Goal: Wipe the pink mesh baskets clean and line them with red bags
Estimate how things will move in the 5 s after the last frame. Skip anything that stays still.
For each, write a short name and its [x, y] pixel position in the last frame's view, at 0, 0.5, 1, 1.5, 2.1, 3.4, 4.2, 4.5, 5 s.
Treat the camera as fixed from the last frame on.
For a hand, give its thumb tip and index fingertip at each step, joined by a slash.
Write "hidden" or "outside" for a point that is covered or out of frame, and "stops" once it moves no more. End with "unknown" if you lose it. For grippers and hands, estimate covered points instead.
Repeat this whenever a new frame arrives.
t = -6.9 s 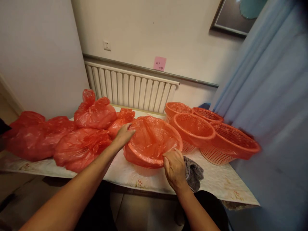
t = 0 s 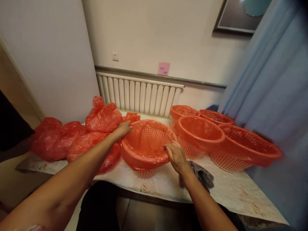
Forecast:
right hand: [167, 147]/[162, 147] [167, 147]/[162, 147] [167, 147]/[162, 147] [164, 148]/[160, 149] [157, 158]/[160, 159] [160, 161]/[163, 157] [155, 160]/[159, 161] [164, 158]/[168, 159] [164, 159]/[167, 160]

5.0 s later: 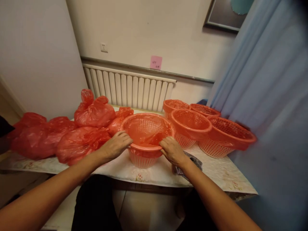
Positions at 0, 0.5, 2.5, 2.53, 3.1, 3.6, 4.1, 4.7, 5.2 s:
pink mesh basket: [147, 140] [146, 140] [146, 136] [146, 136] [145, 136] [145, 138] [144, 140] [151, 128] [257, 147]
red plastic liner bag: [148, 132] [147, 133] [146, 133] [146, 133] [146, 132] [145, 131] [145, 133] [154, 121] [272, 141]
gray cleaning cloth: [189, 165] [189, 165] [169, 158] [169, 158] [169, 162] stops
left hand: [132, 145]/[134, 147] [133, 145]/[132, 149] [131, 147]/[134, 143] [131, 148]/[134, 143] [133, 148]/[134, 145] [141, 153]/[138, 151] [134, 151]/[137, 143] [126, 177]/[126, 178] [132, 179]/[132, 181]
right hand: [157, 148]/[160, 149] [160, 148]/[163, 148] [169, 154]/[168, 148] [169, 154]/[168, 148] [153, 152]/[157, 149] [152, 153]/[155, 149] [154, 149]/[155, 152] [177, 141]/[179, 147] [297, 179]/outside

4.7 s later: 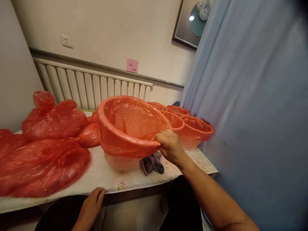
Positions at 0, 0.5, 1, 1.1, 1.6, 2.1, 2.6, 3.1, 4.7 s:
pink mesh basket: [131, 133] [212, 138] [218, 152] [217, 152] [205, 151] [197, 150] [199, 153] [198, 155] [197, 151]
red plastic liner bag: [133, 125] [220, 132] [225, 145] [224, 145] [209, 144] [201, 144] [203, 147] [201, 148] [200, 145]
left hand: [106, 191]/[105, 192] [112, 192]/[113, 194] [113, 193]/[112, 194] [113, 193]/[113, 194] [112, 195]/[112, 196] [112, 194]/[112, 195] [114, 194]/[112, 196] unknown
right hand: [155, 142]/[158, 147] [233, 155]/[242, 162] [231, 163]/[244, 171] [230, 162]/[241, 170] [214, 161]/[221, 167] [206, 159]/[211, 165] [209, 163]/[212, 168] [207, 162]/[210, 168] [204, 161]/[207, 166]

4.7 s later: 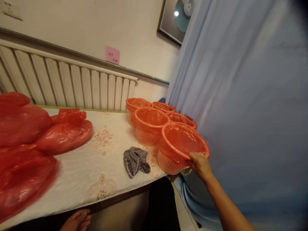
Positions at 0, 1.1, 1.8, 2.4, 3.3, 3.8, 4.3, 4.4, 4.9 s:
left hand: [91, 210]/[88, 211] [89, 213]/[86, 219] [88, 213]/[86, 219] [97, 203]/[97, 205] [100, 168]/[93, 149] [99, 169]/[93, 150] [100, 171]/[94, 151] stops
right hand: [188, 158]/[191, 162] [187, 163]/[187, 156] [186, 165]/[186, 155] [165, 168]/[164, 162] [120, 158]/[123, 142] [120, 160]/[124, 144] [122, 161]/[125, 145] stops

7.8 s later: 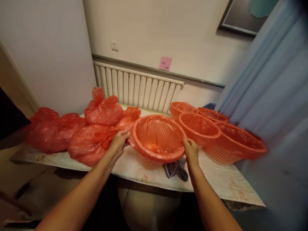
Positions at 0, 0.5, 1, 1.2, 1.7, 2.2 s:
left hand: [133, 132]/[132, 131] [138, 130]/[137, 127] [138, 143]/[148, 143] [141, 144]/[141, 149] [142, 135]/[143, 138] [143, 130]/[144, 132]
right hand: [184, 138]/[183, 140] [187, 134]/[186, 132] [180, 134]/[180, 129] [174, 149]/[170, 140] [175, 140]/[177, 142] [175, 124]/[175, 126]

